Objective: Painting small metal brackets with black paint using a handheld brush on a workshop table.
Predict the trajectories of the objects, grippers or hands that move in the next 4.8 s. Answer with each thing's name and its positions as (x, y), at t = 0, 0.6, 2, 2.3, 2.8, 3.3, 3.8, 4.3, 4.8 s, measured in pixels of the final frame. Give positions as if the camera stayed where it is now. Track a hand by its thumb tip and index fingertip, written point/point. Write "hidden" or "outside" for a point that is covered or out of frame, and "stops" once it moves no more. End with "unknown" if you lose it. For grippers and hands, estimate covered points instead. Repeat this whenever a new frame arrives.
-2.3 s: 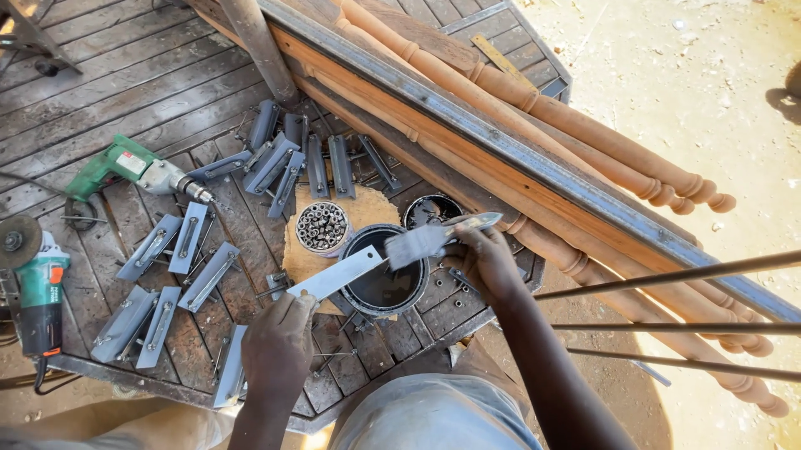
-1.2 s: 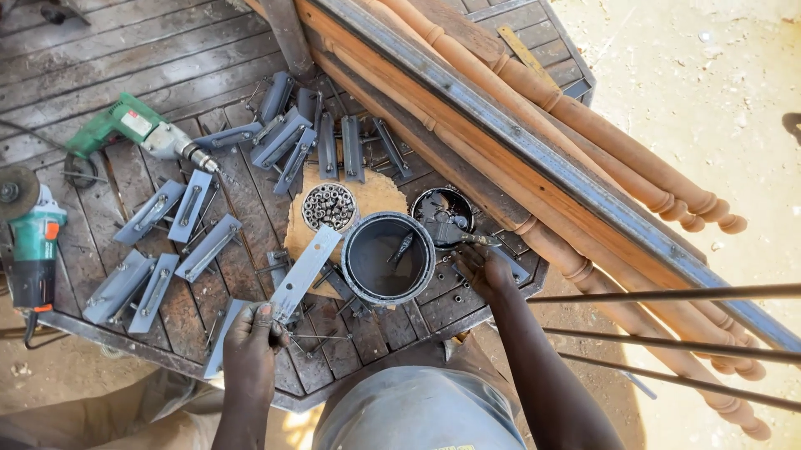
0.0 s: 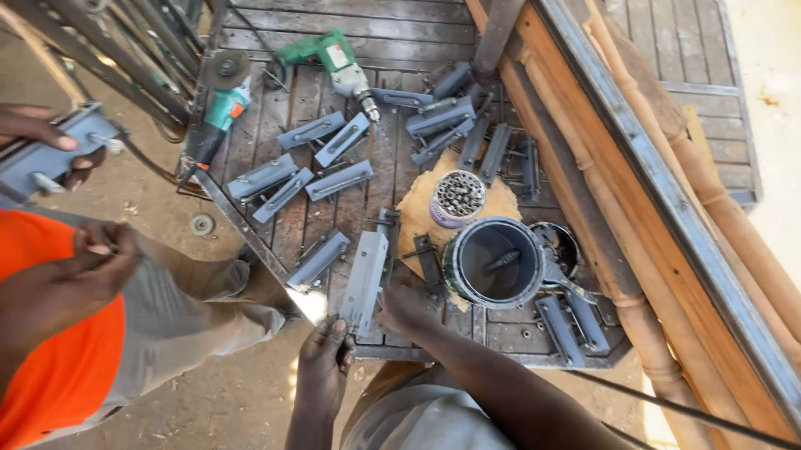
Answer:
grey metal angle bracket: (363, 283) (405, 231) (494, 214) (493, 215) (505, 217) (454, 221) (402, 229) (432, 290) (410, 317)
flat metal strip with two bolts: hidden (440, 361) (537, 220) (536, 220) (513, 215) (452, 212) (400, 220) (438, 287) (414, 319)
left hand: (342, 326)/(346, 324) (379, 273)/(384, 267) (461, 259)/(468, 260) (462, 257)/(467, 263) (463, 261)/(469, 261) (424, 258)/(430, 252) (375, 266)/(378, 263) (392, 301)/(391, 303) (367, 277)/(376, 277)
right hand: (378, 320)/(391, 287) (445, 321)/(446, 340) (530, 234)/(522, 241) (529, 233)/(521, 240) (509, 229)/(516, 238) (540, 240)/(542, 253) (417, 313)/(428, 316) (453, 238)/(441, 230) (452, 310)/(389, 284)

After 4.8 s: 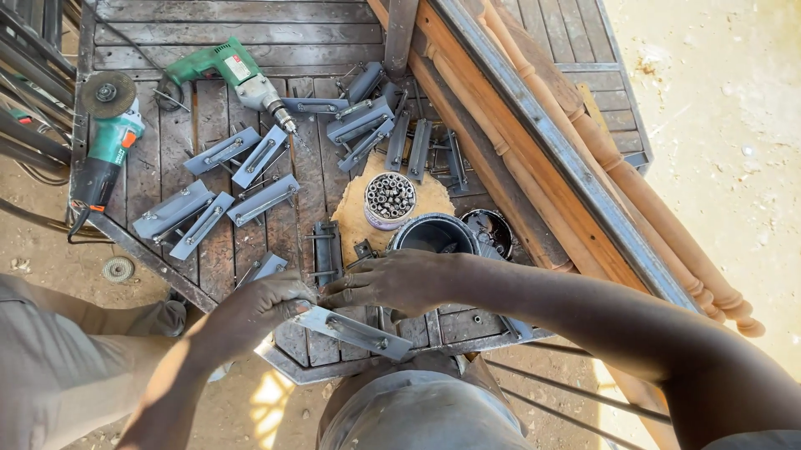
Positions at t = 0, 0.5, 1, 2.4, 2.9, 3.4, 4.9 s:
paintbrush: (505, 260) (505, 260) (505, 260) (505, 260) (505, 260) (505, 260) (540, 226)
grey metal angle bracket: (354, 333) (351, 284) (375, 202) (443, 240) (434, 253) (404, 249) (397, 250)
flat metal strip with two bolts: (358, 334) (359, 280) (389, 194) (457, 232) (449, 257) (417, 253) (408, 256)
left hand: (301, 301)/(312, 298) (318, 232)/(317, 227) (376, 259)/(386, 259) (439, 249)/(440, 250) (407, 172)/(389, 176) (216, 197)/(223, 178) (392, 268)/(391, 251)
right hand: (395, 316)/(326, 304) (380, 302)/(356, 254) (378, 212)/(380, 198) (471, 255)/(451, 258) (367, 348)/(377, 338) (478, 296)/(477, 309) (567, 239)/(568, 229)

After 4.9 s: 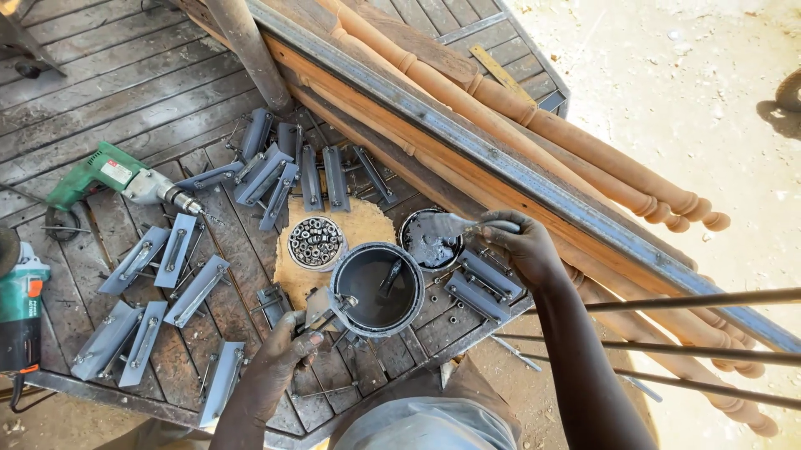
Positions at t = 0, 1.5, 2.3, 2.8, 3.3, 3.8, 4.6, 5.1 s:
paintbrush: (459, 226) (408, 259) (390, 271) (392, 270) (410, 251) (394, 297) (406, 284) (408, 283)
grey metal angle bracket: (322, 310) (280, 349) (278, 357) (285, 355) (280, 317) (300, 311) (281, 317) (275, 315)
flat metal strip with two bolts: (335, 311) (305, 341) (291, 354) (299, 349) (283, 296) (300, 291) (277, 297) (270, 293)
left hand: (317, 336)/(320, 310) (256, 394)/(266, 336) (228, 408)/(250, 357) (242, 399)/(262, 355) (238, 338)/(306, 338) (271, 322)/(334, 320) (245, 339)/(320, 311) (243, 346)/(318, 314)
right hand: (488, 231)/(487, 220) (440, 243)/(421, 247) (399, 253)/(390, 265) (407, 244)/(399, 256) (424, 255)/(420, 246) (409, 309)/(402, 295) (416, 296)/(410, 280) (425, 273)/(423, 268)

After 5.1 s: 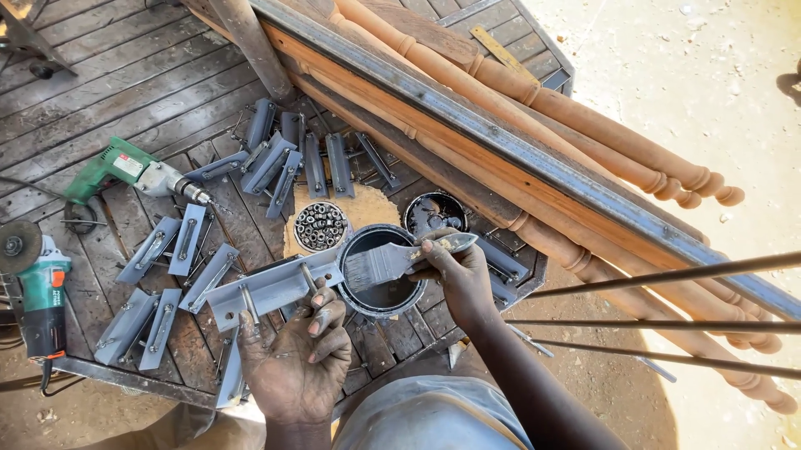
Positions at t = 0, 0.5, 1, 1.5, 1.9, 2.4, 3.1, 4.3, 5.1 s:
paintbrush: (407, 257) (406, 254) (433, 237) (436, 258) (432, 255) (432, 272) (440, 256) (451, 253) (451, 253)
grey metal angle bracket: (275, 288) (274, 289) (280, 284) (292, 291) (296, 292) (289, 295) (288, 302) (317, 389) (331, 364)
flat metal strip with two bolts: (270, 266) (271, 263) (273, 260) (283, 269) (287, 270) (282, 274) (286, 278) (344, 375) (389, 342)
left hand: (245, 316)/(318, 286) (254, 321)/(330, 285) (243, 326)/(323, 294) (251, 332)/(328, 305) (253, 334)/(332, 307) (250, 336)/(325, 309) (257, 331)/(331, 310) (313, 276)/(338, 287) (295, 205)/(299, 214)
right hand: (423, 247)/(421, 243) (422, 236)/(421, 243) (451, 224)/(446, 228) (463, 242)/(454, 244) (457, 244)/(449, 244) (451, 260)/(449, 262) (458, 251)/(454, 250) (346, 365)/(338, 352) (410, 347)/(404, 344)

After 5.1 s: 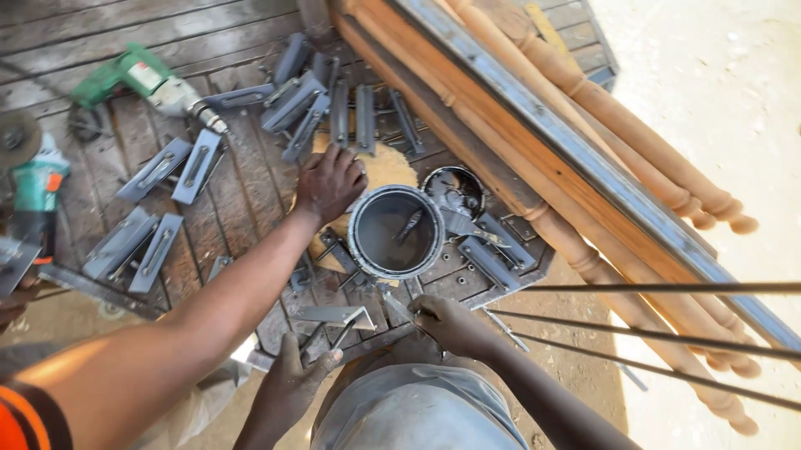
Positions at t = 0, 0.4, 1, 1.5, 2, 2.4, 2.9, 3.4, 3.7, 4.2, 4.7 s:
grey metal angle bracket: (335, 316) (353, 302) (365, 290) (379, 285) (378, 288) (380, 292) (384, 291) (395, 297) (397, 299) (406, 298) (397, 293)
flat metal strip with two bolts: (396, 305) (412, 276) (395, 269) (402, 268) (401, 271) (402, 278) (413, 274) (411, 288) (420, 290) (424, 289) (408, 276)
left hand: (324, 148)/(327, 158) (337, 148)/(338, 157) (335, 150)/(332, 165) (338, 144)/(309, 155) (382, 350)/(331, 281) (382, 346)/(339, 281) (389, 351)/(343, 278) (402, 353)/(359, 289) (389, 357)/(360, 285) (395, 361)/(366, 284) (402, 352)/(354, 274)
right hand: (417, 313)/(409, 310) (421, 282)/(407, 276) (401, 271)/(389, 266) (408, 272)/(396, 268) (409, 272)/(397, 275) (410, 278)/(397, 284) (419, 272)/(394, 257) (415, 289)/(406, 289) (418, 292)/(400, 247) (412, 263)/(404, 252) (410, 275)/(413, 217)

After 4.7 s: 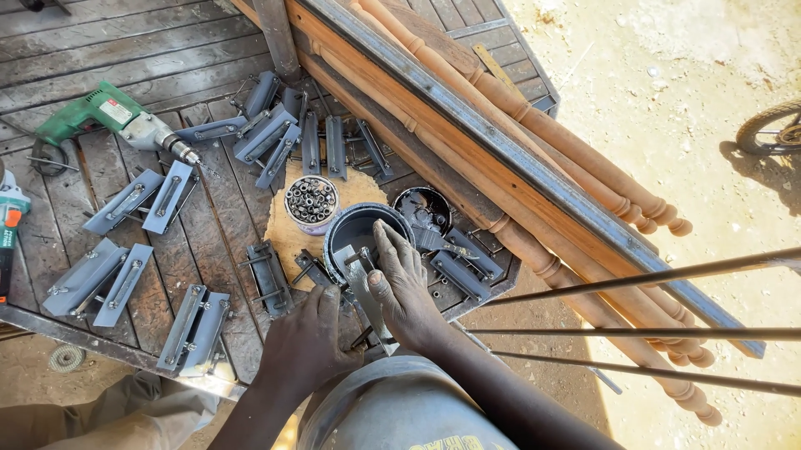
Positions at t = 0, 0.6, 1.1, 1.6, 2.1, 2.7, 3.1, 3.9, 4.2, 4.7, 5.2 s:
grey metal angle bracket: (365, 299) (362, 291) (379, 282) (391, 242) (435, 226) (437, 222) (440, 223) (451, 249) (447, 247) (437, 249) (403, 218)
flat metal strip with two bolts: (376, 281) (374, 274) (397, 271) (411, 224) (449, 209) (458, 211) (459, 209) (452, 251) (448, 248) (440, 250) (406, 219)
left hand: (375, 359)/(324, 288) (370, 358)/(328, 287) (382, 348)/(338, 276) (397, 297)/(359, 260) (447, 269)/(403, 241) (437, 286)/(397, 217) (436, 290)/(399, 225) (435, 314)/(405, 240) (432, 315)/(405, 239) (425, 305)/(393, 246) (398, 269)/(350, 220)
right hand: (375, 272)/(377, 224) (371, 262)/(377, 213) (410, 239)/(404, 217) (468, 219)/(456, 207) (607, 112)/(594, 154) (512, 150)/(483, 152) (479, 214)/(437, 203) (486, 234)/(440, 206) (470, 242)/(434, 220) (452, 246)/(426, 228) (402, 220)/(401, 186)

